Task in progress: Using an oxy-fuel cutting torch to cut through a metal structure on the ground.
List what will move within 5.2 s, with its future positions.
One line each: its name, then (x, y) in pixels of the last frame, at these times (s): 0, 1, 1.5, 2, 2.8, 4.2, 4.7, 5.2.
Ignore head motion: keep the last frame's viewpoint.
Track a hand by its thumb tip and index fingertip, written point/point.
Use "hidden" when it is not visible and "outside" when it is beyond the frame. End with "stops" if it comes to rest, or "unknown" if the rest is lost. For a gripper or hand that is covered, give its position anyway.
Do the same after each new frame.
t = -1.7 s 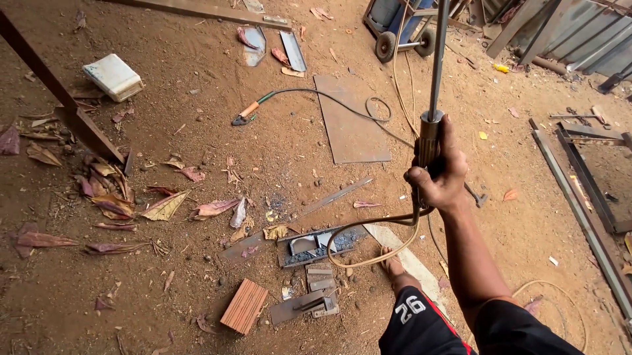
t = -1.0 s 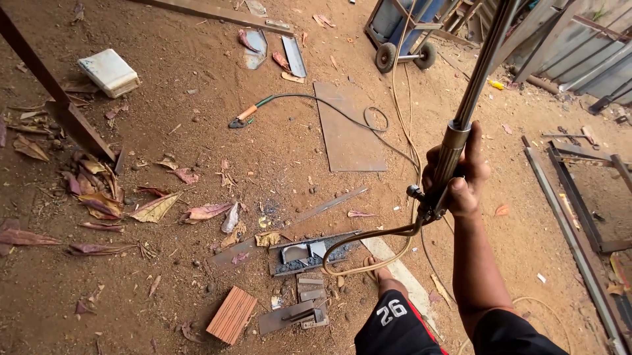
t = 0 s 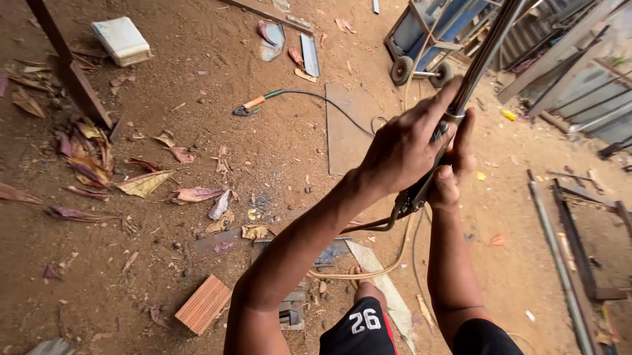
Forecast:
oxy-fuel cutting torch: (450, 124) (432, 119) stops
left hand: (451, 134)/(454, 79) (438, 115)/(443, 67) (436, 115)/(443, 65) (436, 116)/(442, 64) (434, 118)/(442, 65) (415, 125)/(441, 65) (434, 118)/(440, 62) (416, 122)/(439, 63)
right hand: (440, 170)/(469, 116) (418, 166)/(447, 117) (418, 164)/(448, 115) (418, 162)/(448, 113) (418, 162)/(449, 114) (416, 164)/(448, 115) stops

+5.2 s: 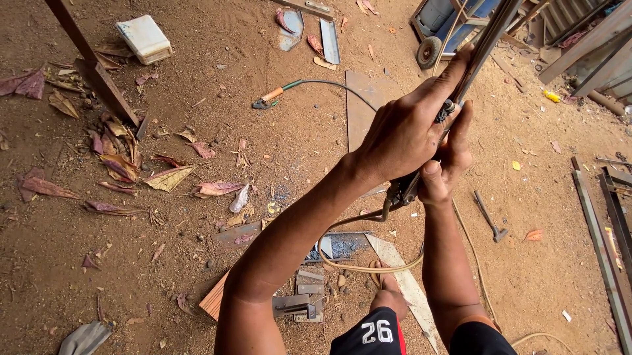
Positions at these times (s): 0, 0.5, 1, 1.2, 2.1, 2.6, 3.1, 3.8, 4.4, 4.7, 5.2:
left hand: (434, 118)/(461, 48) (446, 114)/(457, 49) (433, 121)/(459, 50) (436, 123)/(462, 50) (436, 116)/(459, 50) (437, 114)/(460, 49) (442, 111)/(460, 45) (431, 118)/(462, 46) stops

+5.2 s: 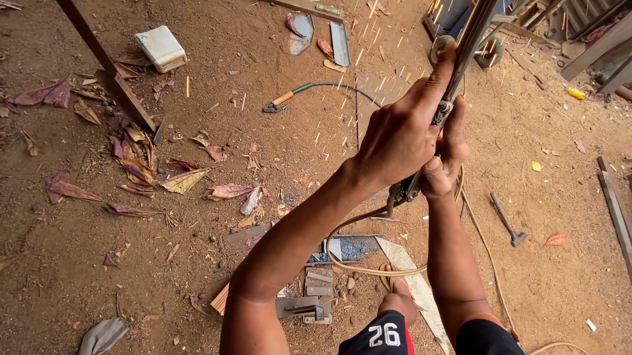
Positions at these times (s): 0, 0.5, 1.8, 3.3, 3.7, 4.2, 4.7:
oxy-fuel cutting torch: (445, 109) (445, 107) (444, 105) (440, 102) (436, 101) stops
left hand: (426, 118)/(445, 51) (424, 121)/(444, 49) (439, 108)/(443, 46) (444, 99)/(438, 46) (439, 100)/(434, 44) (425, 108)/(433, 47) (423, 111)/(435, 48)
right hand: (428, 159)/(460, 106) (428, 158)/(461, 104) (431, 157)/(459, 98) (427, 150)/(451, 96) (423, 147)/(448, 93) stops

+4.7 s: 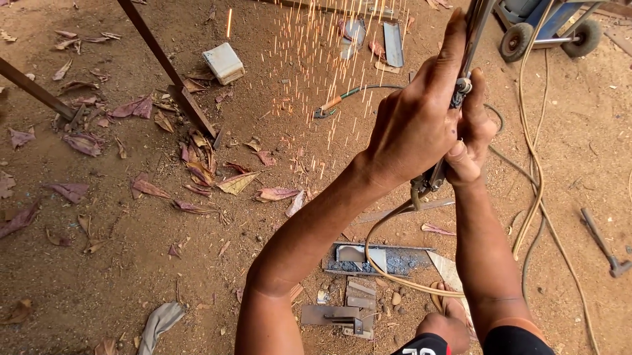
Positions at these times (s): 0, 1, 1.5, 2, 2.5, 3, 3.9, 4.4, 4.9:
oxy-fuel cutting torch: (462, 92) (465, 88) (465, 88) (463, 87) (461, 85) (459, 82) (457, 77) stops
left hand: (453, 103)/(455, 21) (459, 99)/(456, 20) (461, 97)/(458, 19) (445, 105)/(458, 19) (443, 104)/(456, 17) (442, 103)/(453, 13) (440, 99)/(452, 8) stops
right hand: (450, 145)/(480, 78) (453, 143)/(480, 77) (453, 144)/(477, 74) (450, 141)/(477, 76) (445, 137)/(474, 74) (446, 135)/(471, 70) (446, 130)/(466, 65) (448, 130)/(463, 64) (453, 135)/(469, 64)

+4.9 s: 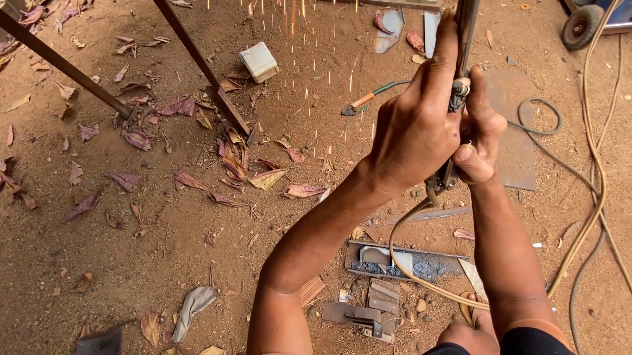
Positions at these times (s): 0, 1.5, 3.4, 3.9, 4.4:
oxy-fuel cutting torch: (461, 90) (457, 90) (281, 231) (328, 193) (363, 119)
left hand: (446, 110)/(447, 23) (446, 95)/(441, 24) unknown
right hand: (457, 150)/(477, 74) (452, 144)/(468, 73) (274, 278)/(286, 220) (330, 239)/(341, 173) (366, 176)/(383, 99)

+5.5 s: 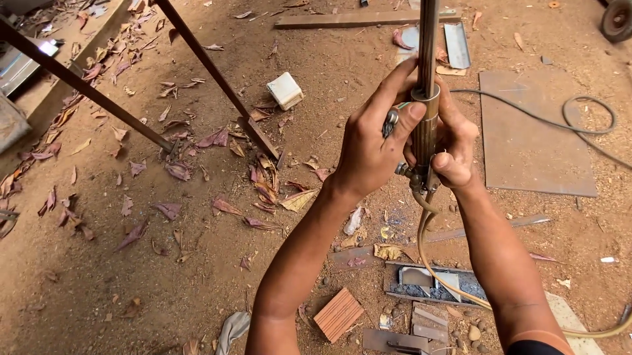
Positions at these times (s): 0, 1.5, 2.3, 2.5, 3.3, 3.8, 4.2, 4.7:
left hand: (413, 109)/(411, 65) (421, 82)/(424, 63) (422, 83)/(428, 66) (422, 85)/(425, 62) (422, 87)/(420, 55) (418, 86)/(419, 55) stops
right hand: (437, 161)/(440, 81) (434, 156)/(431, 84) (434, 156)/(436, 82) (433, 158)/(436, 82) (431, 157)/(434, 84) (430, 156)/(431, 87) (430, 155)/(433, 83) (424, 155)/(433, 79)

